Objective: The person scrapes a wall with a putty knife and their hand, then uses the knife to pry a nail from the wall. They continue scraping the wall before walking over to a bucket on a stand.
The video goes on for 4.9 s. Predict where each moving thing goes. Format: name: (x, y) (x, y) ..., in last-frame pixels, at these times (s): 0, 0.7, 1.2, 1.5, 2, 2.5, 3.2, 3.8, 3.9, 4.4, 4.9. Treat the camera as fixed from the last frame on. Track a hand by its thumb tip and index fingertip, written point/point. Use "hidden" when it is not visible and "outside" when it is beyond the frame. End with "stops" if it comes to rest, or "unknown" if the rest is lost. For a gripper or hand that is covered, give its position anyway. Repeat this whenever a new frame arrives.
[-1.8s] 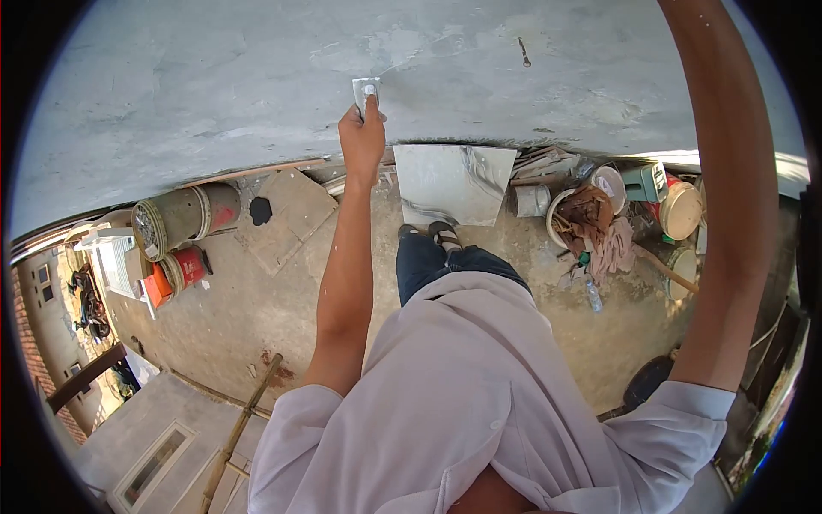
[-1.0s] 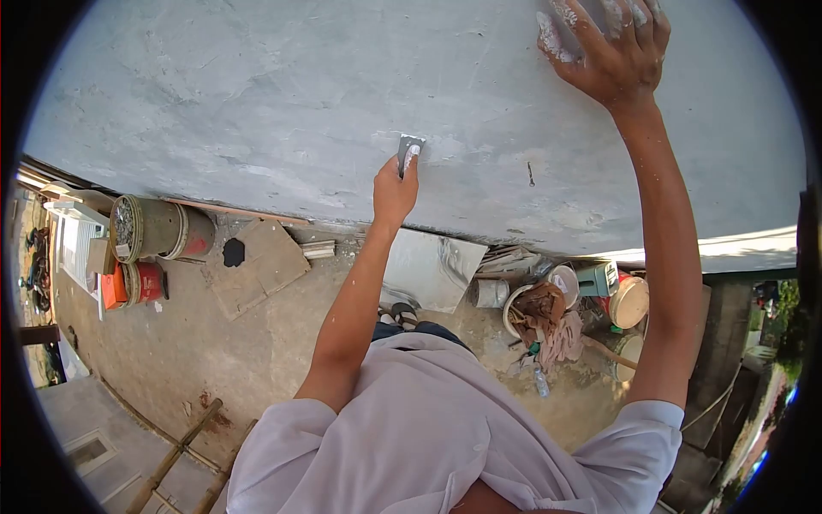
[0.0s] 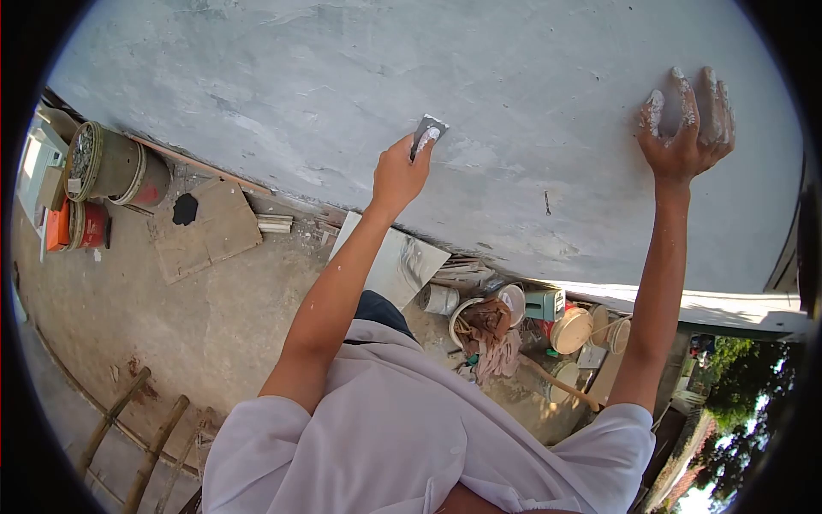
metal putty knife: (426, 136) (425, 133) (413, 144) (408, 154) (426, 141) (419, 148) (421, 151) (404, 154) (410, 136) (383, 159) (344, 132)
left hand: (429, 142)/(423, 153) (430, 138)/(423, 149) (418, 146)/(408, 157) (411, 159)/(401, 173) (427, 144)/(420, 149) (421, 154)/(411, 166) (424, 156)/(417, 173) (409, 157)/(408, 179) (413, 141)/(411, 162) (386, 164)/(385, 176) (352, 139)/(329, 110)

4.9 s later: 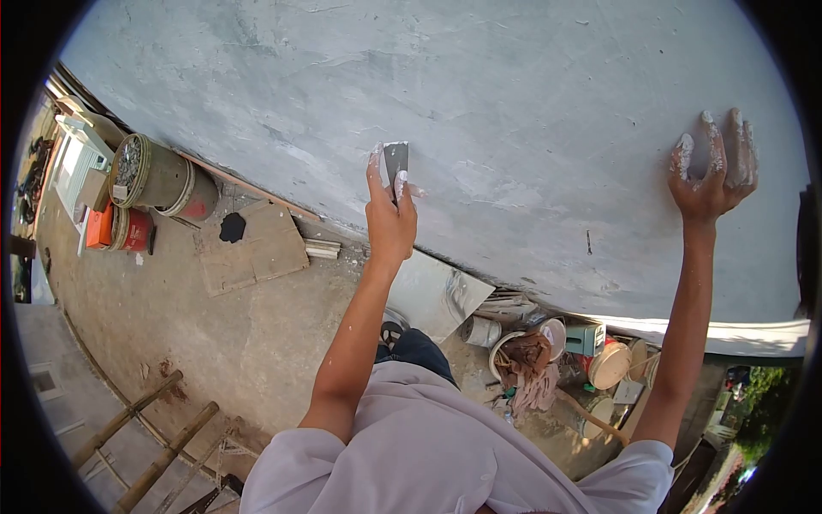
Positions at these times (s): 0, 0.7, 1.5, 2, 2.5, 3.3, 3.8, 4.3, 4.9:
metal putty knife: (397, 173) (404, 131) (472, 198) (476, 191) (468, 186) (474, 180) (470, 193) (485, 182) (477, 193)
left hand: (404, 181)/(381, 151) (410, 146)/(387, 109) (484, 209)/(468, 173) (473, 202)/(469, 172) (466, 199)/(462, 177) (475, 187)/(471, 167) (470, 203)/(466, 188) (483, 191)/(480, 174) (478, 202)/(474, 185)

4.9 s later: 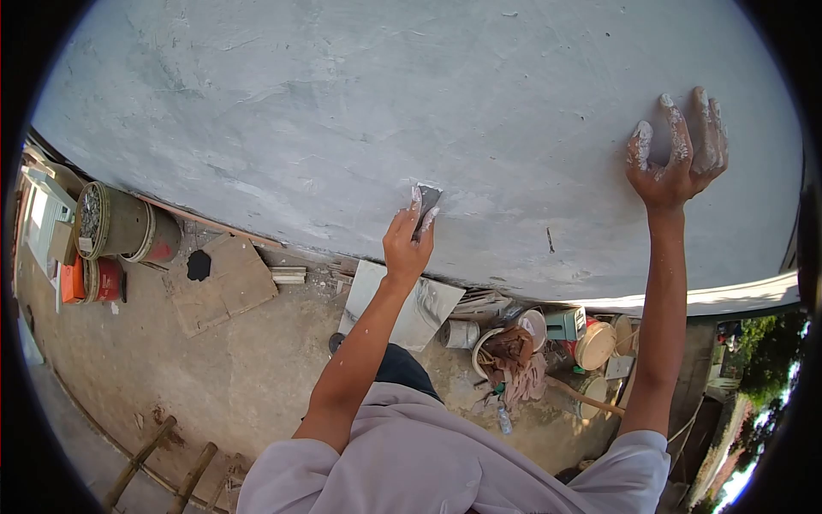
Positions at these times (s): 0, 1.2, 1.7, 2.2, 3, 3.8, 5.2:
metal putty knife: (425, 208) (419, 195) (398, 205) (411, 212) (414, 253) (482, 336) (653, 238)
left hand: (428, 217)/(421, 201) (408, 208)/(411, 191) (395, 219)/(390, 197) (423, 214)/(409, 197) (424, 253)/(406, 230) (475, 326)/(474, 309) (675, 182)/(704, 187)
right hand: (642, 120)/(661, 103) (644, 117)/(666, 104) (641, 118)/(666, 103) (647, 119)/(668, 104) (645, 122)/(674, 112) (484, 353)/(496, 304) (643, 253)/(654, 237)

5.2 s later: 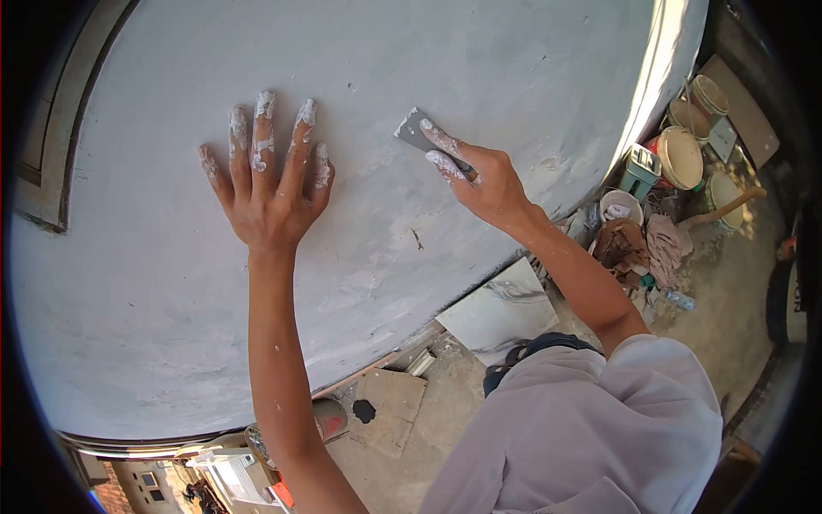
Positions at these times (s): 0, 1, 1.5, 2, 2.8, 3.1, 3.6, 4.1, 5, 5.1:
metal putty knife: (433, 143) (460, 172) (465, 173) (491, 139) (512, 145) (522, 141) (526, 139) (529, 139) (534, 134) (528, 139)
right hand: (444, 168)/(435, 138) (464, 188)/(459, 158) (464, 189)/(465, 162) (484, 159)/(498, 121) (513, 160)/(521, 135) (519, 154)/(528, 132) (521, 148)/(528, 134) (526, 144)/(531, 133) (528, 138)/(534, 127) (524, 144)/(530, 132)

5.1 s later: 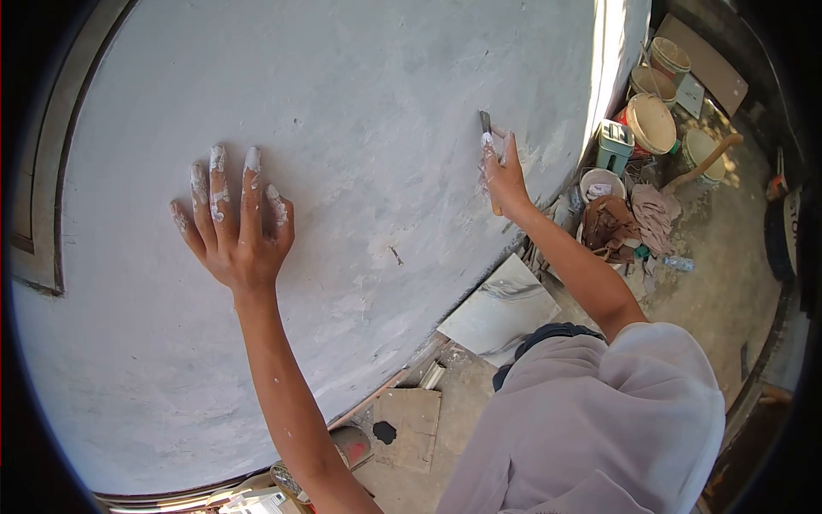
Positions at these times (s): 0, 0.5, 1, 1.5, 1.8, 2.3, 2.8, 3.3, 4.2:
metal putty knife: (487, 136) (487, 136) (450, 194) (421, 234) (422, 234) (418, 232) (414, 232) (497, 213) hidden
left hand: (264, 194)/(253, 162) (266, 194)/(255, 163) (270, 190)/(255, 161) (271, 189)/(255, 162) (268, 189)/(254, 162) (270, 190)/(255, 162) (256, 198)/(251, 155) (353, 302)/(322, 283) (612, 486)/(621, 484)
right hand: (483, 142)/(488, 129) (482, 140)/(487, 129) (452, 208)/(455, 175) (435, 243)/(417, 217) (435, 241)/(418, 217) (434, 239)/(417, 220) (425, 241)/(408, 214) (502, 225)/(497, 215) (484, 389)/(480, 380)

